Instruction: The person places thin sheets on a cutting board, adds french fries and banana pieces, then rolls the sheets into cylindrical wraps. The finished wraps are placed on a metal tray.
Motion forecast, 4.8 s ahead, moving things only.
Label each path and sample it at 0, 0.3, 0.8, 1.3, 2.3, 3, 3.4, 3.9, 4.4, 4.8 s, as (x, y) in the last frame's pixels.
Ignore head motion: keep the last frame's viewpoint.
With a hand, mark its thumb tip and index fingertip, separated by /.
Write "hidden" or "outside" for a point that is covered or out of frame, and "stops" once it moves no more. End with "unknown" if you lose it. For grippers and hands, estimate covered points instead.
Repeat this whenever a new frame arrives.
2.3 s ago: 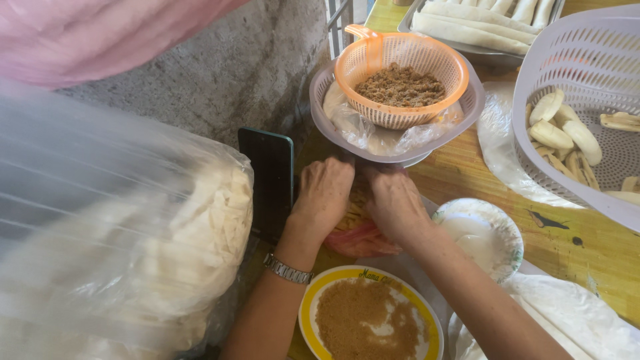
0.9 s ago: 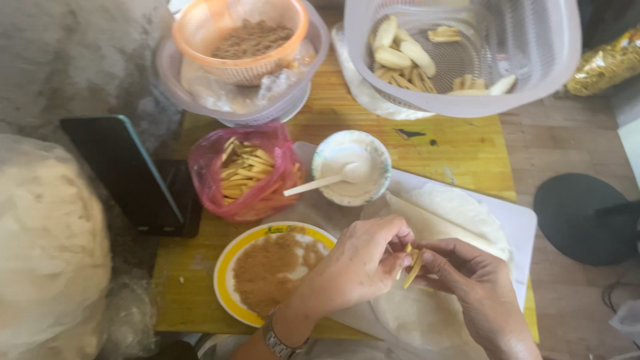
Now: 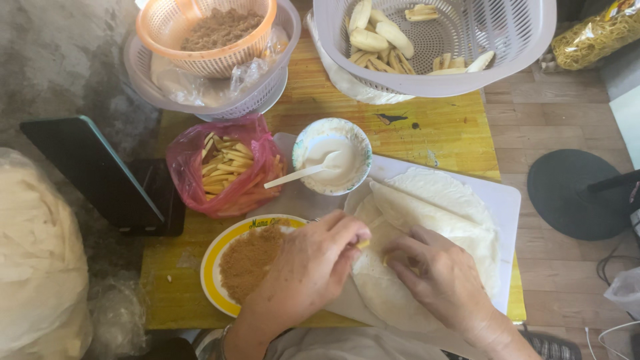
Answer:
bunch of yellow fry strips: (364, 244) (382, 263) (387, 261) (406, 254) (400, 264) (451, 273) (451, 273) (424, 270) (421, 266) (421, 266)
left hand: (353, 252)/(359, 239) (370, 268)/(381, 257) (373, 266)/(387, 256) (372, 269)/(386, 257) (369, 265)/(372, 259) (324, 212)/(341, 205) (221, 158)/(215, 130) (403, 274)/(414, 257) (400, 267)/(410, 252) (397, 224)/(406, 210)
right hand: (391, 263)/(388, 248) (388, 272)/(391, 254) (392, 262)/(395, 248) (410, 257)/(411, 247) (404, 274)/(406, 260) (367, 258)/(352, 212) (435, 293)/(427, 261) (432, 285)/(432, 265) (441, 270)/(440, 248) (470, 234)/(468, 215)

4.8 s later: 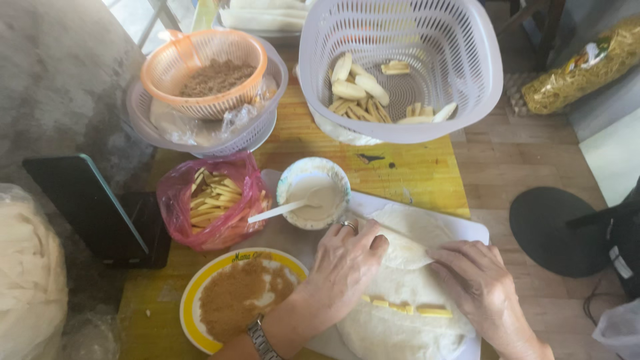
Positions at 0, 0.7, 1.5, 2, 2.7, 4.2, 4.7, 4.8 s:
thin round white wrapper sheet: (402, 290) (397, 279) (393, 274) stops
peeled banana piece: (372, 88) (383, 76) (405, 55) (239, 283) (247, 287) (424, 300) hidden hidden
left hand: (367, 259)/(375, 246) (400, 108)/(415, 103) (374, 73)/(385, 51) (229, 294)/(232, 274) (239, 300)/(239, 275) (415, 309)/(420, 289) (379, 63)/(392, 61) (378, 73)/(393, 66)
right hand: (437, 270)/(434, 251) (439, 265)/(431, 242) (431, 260)/(421, 235) (398, 283)/(386, 259) (393, 261)/(380, 238) (428, 313)/(435, 296) (459, 239)/(452, 214) (456, 201)/(469, 162)

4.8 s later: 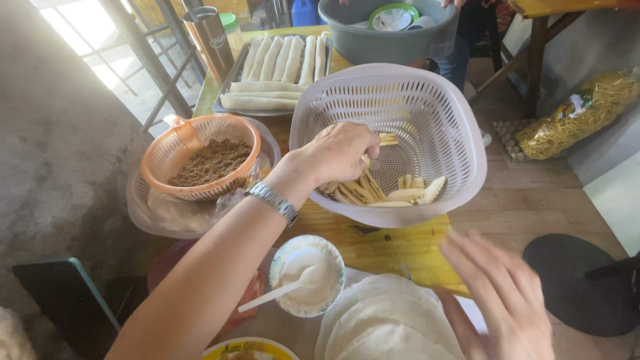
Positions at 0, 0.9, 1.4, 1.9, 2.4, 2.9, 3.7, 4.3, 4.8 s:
peeled banana slice: (432, 190) (432, 190) (432, 190) (431, 207) outside outside outside outside outside
large lavender plastic colander: (388, 145) (394, 155) (390, 159) (389, 158) (390, 156) (381, 162) stops
left hand: (361, 164)/(375, 156) (387, 225)/(389, 216) (369, 199)/(370, 199) (413, 208)/(398, 208) (255, 352)/(281, 332) outside outside outside outside
right hand: (453, 301)/(461, 262) (416, 262)/(397, 234) (424, 254)/(416, 239) (427, 245)/(416, 230) (437, 243)/(407, 220) (417, 289)/(412, 242) outside/(442, 354) outside outside

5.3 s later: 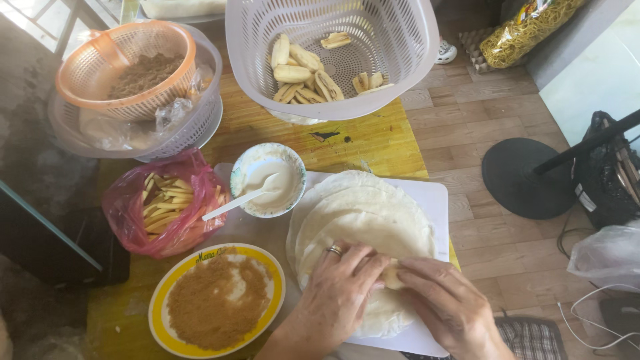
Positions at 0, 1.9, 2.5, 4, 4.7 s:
peeled banana slice: (393, 277) hidden (380, 257) hidden (352, 252)
pale banana slice: hidden (333, 19) (371, 274) (371, 270) (357, 269)
left hand: (377, 283)/(387, 259) (329, 31)/(327, 41) (356, 278)/(367, 269) (356, 271)/(367, 260) (323, 239)/(345, 228)

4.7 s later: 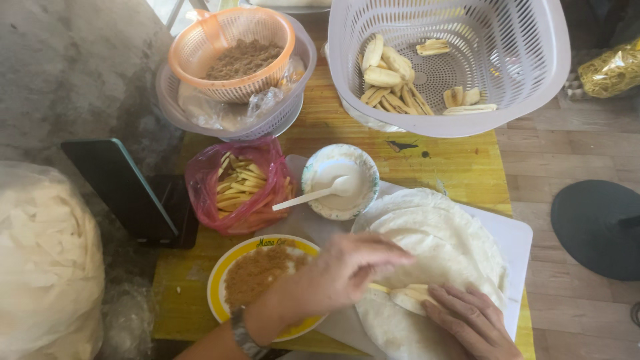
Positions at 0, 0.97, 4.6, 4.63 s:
yellowish banana slice: hidden hidden (345, 144) (336, 165)
left hand: (386, 267)/(414, 262) (398, 53)/(406, 54) (359, 125)/(369, 126) (353, 150)/(361, 149)

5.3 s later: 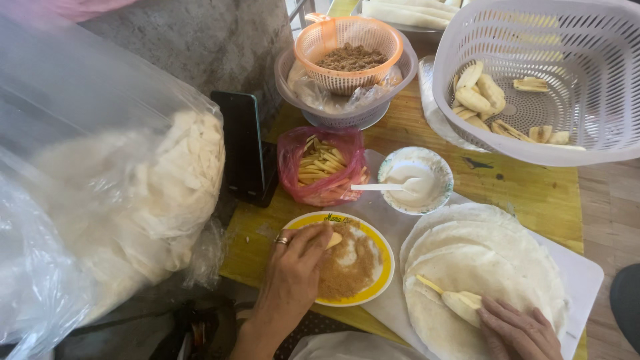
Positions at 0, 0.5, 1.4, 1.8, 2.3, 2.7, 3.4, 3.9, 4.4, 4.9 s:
thin round white wrapper sheet: (472, 300) (472, 300) (472, 300) (472, 300) (472, 300) (472, 300) (472, 300) (472, 300) (482, 304) (484, 293)
yellowish banana slice: (329, 240) (326, 242) (329, 240) (444, 285) (451, 283) (444, 282) (446, 282) (452, 283) stops
left hand: (318, 257)/(328, 226) (323, 254)/(323, 230) (333, 250)/(334, 230) (448, 291)/(450, 271) (427, 281)/(447, 274) (421, 278)/(444, 272) (419, 285)/(444, 281) (428, 288)/(456, 288) (426, 288)/(453, 286) (431, 284)/(447, 285)
right hand: (483, 325)/(485, 315) (482, 328)/(482, 309) (473, 320)/(473, 298) (474, 322)/(474, 300) (475, 317)/(475, 297) (474, 329)/(460, 289) (478, 332)/(462, 287) (472, 319)/(470, 292) outside/(459, 351) (485, 329)/(491, 317)

